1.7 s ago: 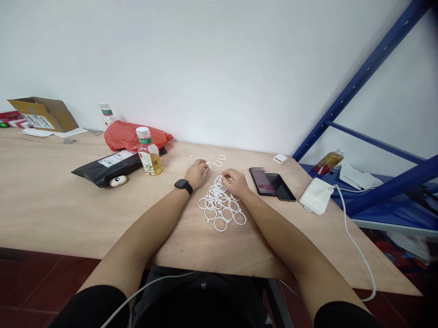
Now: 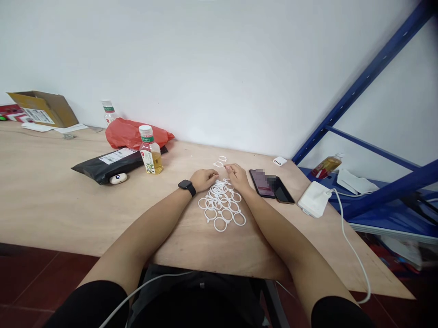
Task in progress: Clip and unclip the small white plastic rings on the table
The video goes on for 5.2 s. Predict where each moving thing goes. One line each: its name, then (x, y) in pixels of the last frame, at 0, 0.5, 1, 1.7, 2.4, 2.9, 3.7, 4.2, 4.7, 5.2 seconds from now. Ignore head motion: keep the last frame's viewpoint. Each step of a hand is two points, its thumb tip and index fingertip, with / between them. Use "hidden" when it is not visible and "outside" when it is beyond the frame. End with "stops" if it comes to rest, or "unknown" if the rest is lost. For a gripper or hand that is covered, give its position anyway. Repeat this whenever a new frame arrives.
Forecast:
white plastic ring: (222, 159) (222, 159) (222, 159) (221, 160) (221, 165) (219, 175) hidden hidden hidden hidden
white plastic ring: (218, 164) (218, 164) (216, 167) (218, 176) hidden hidden hidden hidden hidden hidden
left hand: (217, 176)/(218, 176) (217, 172)/(214, 179) (213, 171)/(214, 171) (215, 175)/(215, 176) (215, 173)/(215, 167) (219, 179)/(222, 172) (222, 183)/(220, 178) (223, 184)/(221, 180) (214, 183)/(218, 183) (217, 180)/(217, 181)
right hand: (228, 167)/(223, 167) (218, 167)/(215, 166) (213, 168)/(213, 168) (218, 164)/(219, 167) (224, 168)/(222, 164) (222, 176)/(220, 171) (226, 171)/(223, 172) (223, 178)/(218, 176) (221, 181)/(216, 181) (219, 181)/(220, 184)

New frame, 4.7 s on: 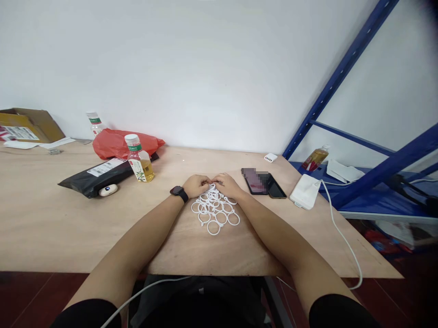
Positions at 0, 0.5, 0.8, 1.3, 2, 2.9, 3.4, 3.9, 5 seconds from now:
white plastic ring: (212, 186) (211, 183) (211, 179) (211, 178) (212, 175) (207, 178) (211, 178) (208, 177) hidden
left hand: (207, 185)/(211, 185) (209, 182)/(210, 183) (206, 179)/(210, 176) (205, 178)/(210, 175) (204, 177)/(210, 167) (203, 175)/(204, 175) (209, 179)/(213, 176) (206, 179)/(209, 176) (210, 185)/(217, 183)
right hand: (214, 183)/(209, 183) (212, 183)/(212, 186) (214, 180)/(214, 182) (213, 179)/(213, 181) (212, 179)/(213, 181) (211, 182)/(206, 177) (214, 178)/(212, 178) (210, 182)/(207, 179) (220, 175)/(217, 175)

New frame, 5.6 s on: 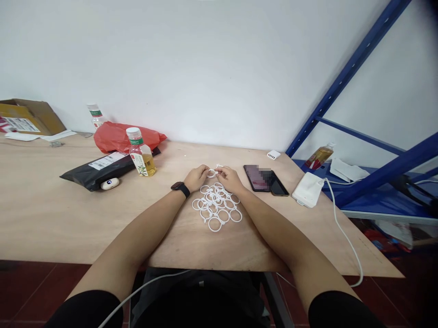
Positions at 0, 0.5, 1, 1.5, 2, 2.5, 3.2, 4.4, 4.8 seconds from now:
white plastic ring: (211, 173) (215, 175) (209, 165) (215, 164) stops
left hand: (208, 171)/(210, 172) (211, 173)/(212, 177) (207, 170)/(208, 169) (210, 175)/(211, 173) (213, 175)/(215, 177) (214, 176)/(216, 179) (211, 173)/(213, 172) stops
right hand: (218, 175)/(214, 171) (221, 174)/(218, 174) (225, 173)/(221, 171) (223, 179)/(221, 177) (217, 175)/(214, 170) (217, 176)/(214, 175) (223, 172)/(218, 169) (216, 177)/(213, 178) (220, 175)/(216, 177)

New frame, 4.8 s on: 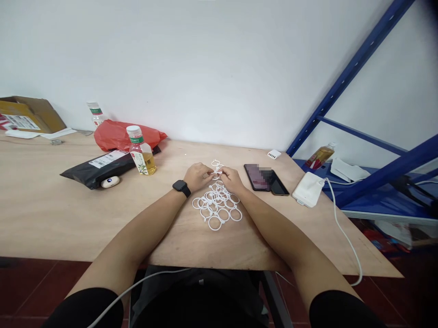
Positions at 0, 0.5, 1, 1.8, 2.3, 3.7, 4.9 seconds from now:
white plastic ring: hidden hidden (201, 183) (217, 176) (214, 172) hidden hidden
left hand: (215, 174)/(213, 174) (210, 170)/(210, 169) (201, 181)/(202, 179) (216, 177)/(215, 178) (210, 169)/(210, 170) (213, 174)/(214, 173) (216, 176)/(217, 176)
right hand: (221, 174)/(217, 176) (223, 170)/(218, 166) (224, 172)/(218, 168) (220, 177)/(215, 176) (223, 173)/(218, 167) (218, 175)/(215, 175) (221, 176)/(217, 178)

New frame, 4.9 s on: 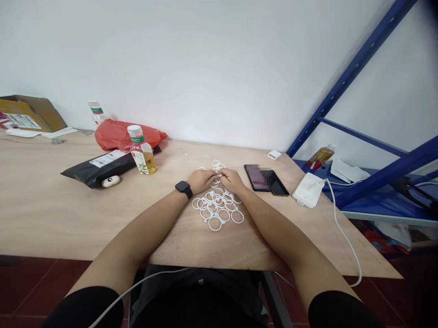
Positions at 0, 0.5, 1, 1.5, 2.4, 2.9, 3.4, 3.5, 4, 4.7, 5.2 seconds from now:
white plastic ring: (215, 183) (215, 183) (215, 179) (215, 178) (217, 172) (205, 167) hidden hidden hidden hidden hidden
white plastic ring: hidden hidden hidden hidden hidden (222, 184) (218, 175) (217, 173) (214, 173) (212, 171) hidden
left hand: (217, 177)/(217, 176) (215, 173)/(215, 172) (213, 173)/(213, 173) (214, 176)/(216, 173) (213, 173)/(215, 172) (206, 169)/(208, 164) (213, 174)/(217, 174) (213, 174)/(217, 173) (211, 173)/(215, 170) (208, 172)/(213, 164) (211, 172)/(213, 171)
right hand: (221, 176)/(217, 178) (223, 175)/(216, 171) (222, 182)/(216, 181) (221, 178)/(215, 175) (224, 176)/(215, 169) (225, 185)/(221, 186) (221, 172)/(218, 172) (221, 171)/(218, 169) (217, 175)/(215, 172) (218, 173)/(215, 171) (217, 183)/(215, 184)

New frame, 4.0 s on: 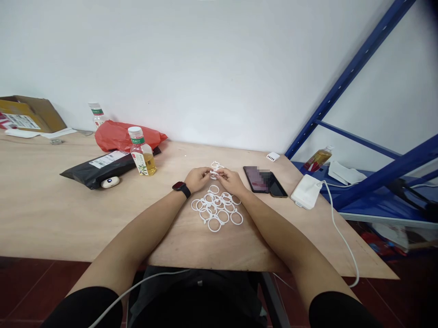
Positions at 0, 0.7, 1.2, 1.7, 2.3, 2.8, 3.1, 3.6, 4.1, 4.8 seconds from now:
white plastic ring: (214, 189) (214, 189) (213, 187) (214, 174) (214, 177) (214, 176) (213, 177) (213, 178) (213, 178) (222, 172)
left hand: (211, 174)/(215, 171) (207, 173)/(213, 165) (210, 173)/(213, 173) (211, 174)/(215, 169) (211, 176)/(215, 172) (213, 175)/(216, 170) (211, 176)/(214, 174) (209, 176)/(215, 175) (208, 176)/(214, 177) (219, 194)/(214, 192)
right hand: (217, 176)/(214, 173) (217, 175)/(214, 172) (216, 185)/(214, 185) (218, 176)/(216, 172) (217, 178)/(217, 177) (217, 178)/(217, 178) (216, 180)/(216, 179) (215, 182)/(215, 181) (215, 181)/(215, 181) (220, 175)/(219, 172)

